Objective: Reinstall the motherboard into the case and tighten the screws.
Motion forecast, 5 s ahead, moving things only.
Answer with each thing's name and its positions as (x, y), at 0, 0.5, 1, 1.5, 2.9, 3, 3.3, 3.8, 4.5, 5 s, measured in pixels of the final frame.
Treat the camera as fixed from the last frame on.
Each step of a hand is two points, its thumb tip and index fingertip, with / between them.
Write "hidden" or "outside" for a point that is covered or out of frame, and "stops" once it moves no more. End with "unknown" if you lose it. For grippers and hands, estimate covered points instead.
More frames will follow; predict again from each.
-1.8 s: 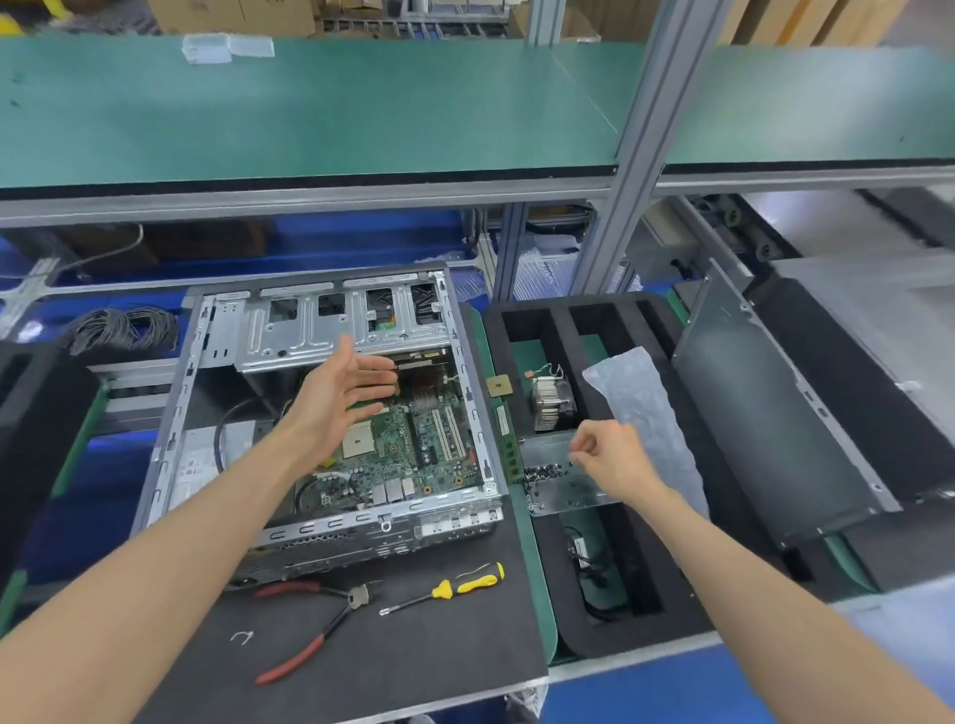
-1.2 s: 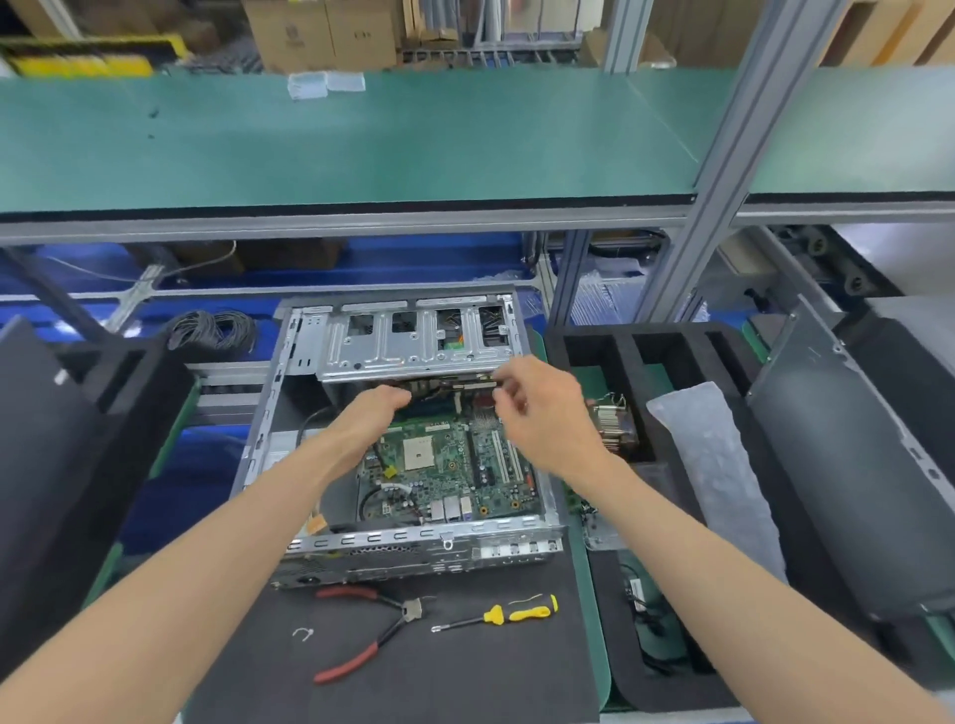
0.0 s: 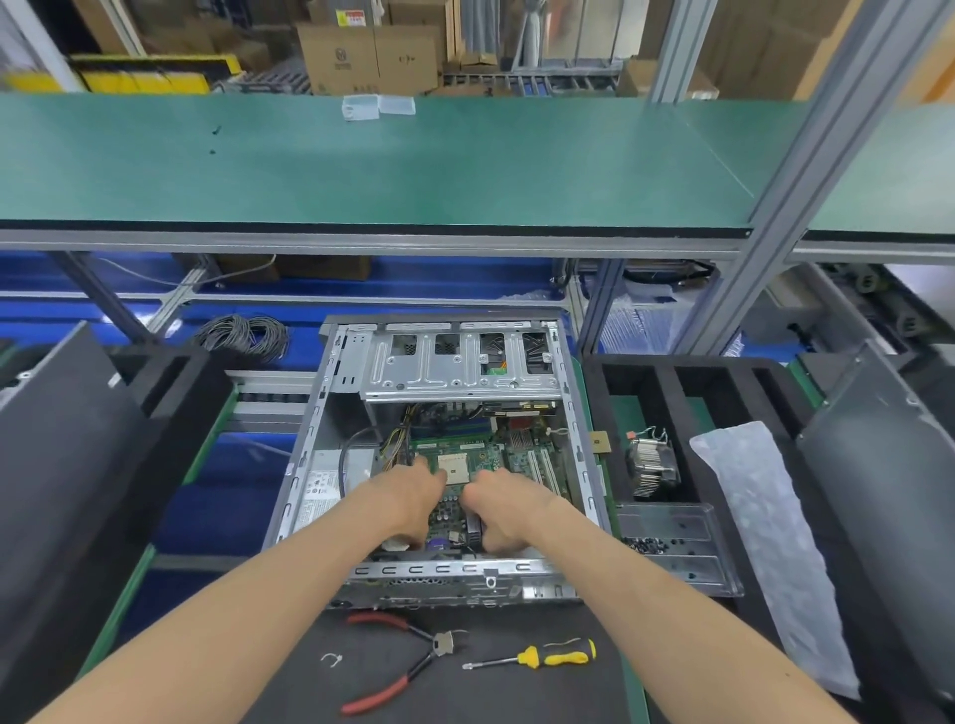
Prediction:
green motherboard: (475, 472) (459, 467) (451, 459) stops
left hand: (408, 530)/(431, 477) (404, 507)/(423, 457) (398, 495)/(413, 454) (395, 474)/(410, 454) (396, 472)/(418, 446) (394, 472)/(418, 446) (395, 469)/(419, 443) (410, 478)/(393, 445) (373, 486)/(419, 419) (382, 442)/(421, 419)
right hand: (497, 521)/(491, 521) (492, 496)/(480, 488) (489, 483)/(466, 456) (483, 480)/(464, 453) (479, 479)/(459, 441) (480, 481)/(458, 443) (484, 479)/(459, 442) (488, 468)/(464, 432) (486, 476)/(463, 443) (487, 479)/(465, 448)

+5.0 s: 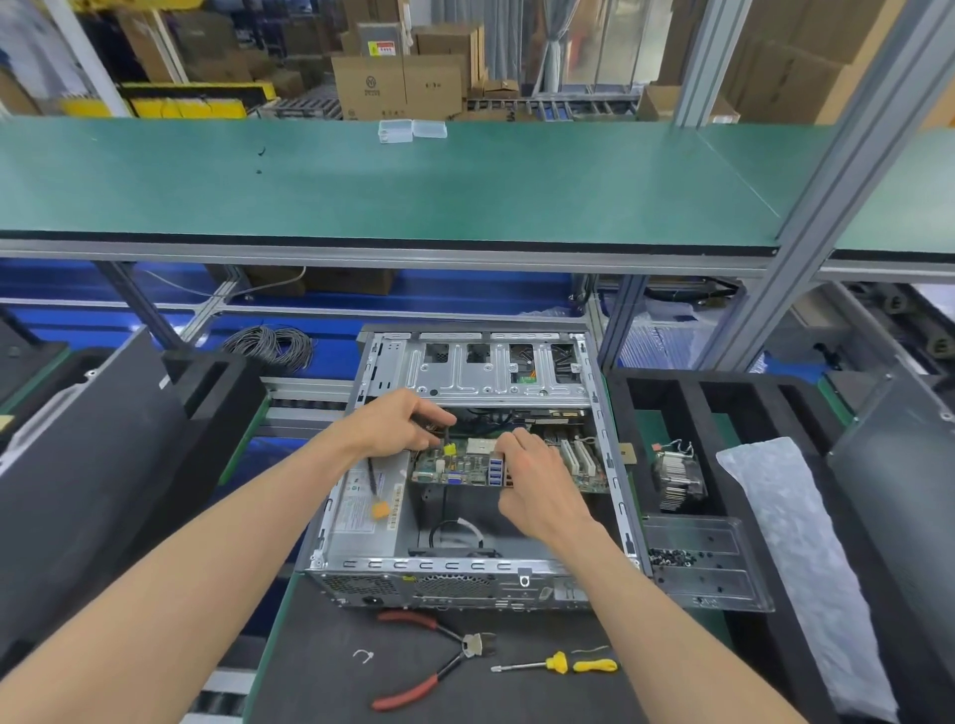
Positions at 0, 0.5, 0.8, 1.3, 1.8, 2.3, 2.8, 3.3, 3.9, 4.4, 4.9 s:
green motherboard: (489, 461) (492, 468) (491, 463) (469, 440) (469, 428) (455, 433) (489, 412) (730, 343) (892, 479) (872, 500) (830, 512)
left hand: (417, 445)/(454, 424) (432, 446)/(462, 432) (422, 484)/(446, 444) (405, 436)/(416, 431) (392, 418)/(393, 418) (375, 404)/(373, 400) (390, 346)/(384, 341) (609, 332)/(613, 287) (847, 568)/(848, 526) (877, 599)/(857, 569) (835, 596)/(827, 573)
right hand: (519, 483)/(498, 453) (517, 491)/(499, 462) (517, 484)/(499, 452) (494, 448)/(480, 426) (497, 437)/(483, 427) (499, 422)/(491, 417) (511, 383)/(538, 346) (785, 324)/(840, 299) outside (892, 444)/(846, 445) (839, 468)/(807, 463)

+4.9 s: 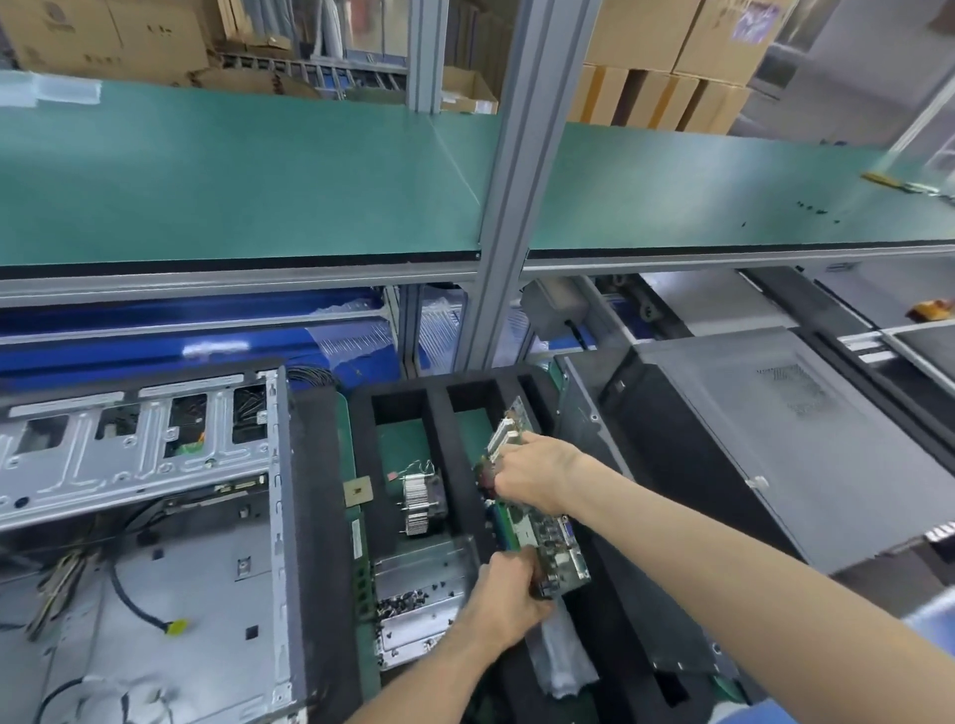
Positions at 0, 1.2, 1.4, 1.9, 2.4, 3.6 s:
open metal computer case: (119, 560) (119, 560) (119, 560) (107, 592) (116, 574) (115, 565)
left hand: (541, 601)/(533, 581) (476, 478)/(468, 465) (337, 455)/(344, 433) outside outside outside
right hand: (532, 477)/(510, 475) (465, 415)/(444, 424) (346, 409)/(341, 407) (270, 557)/(295, 464) (281, 539)/(296, 448) (274, 521)/(301, 440)

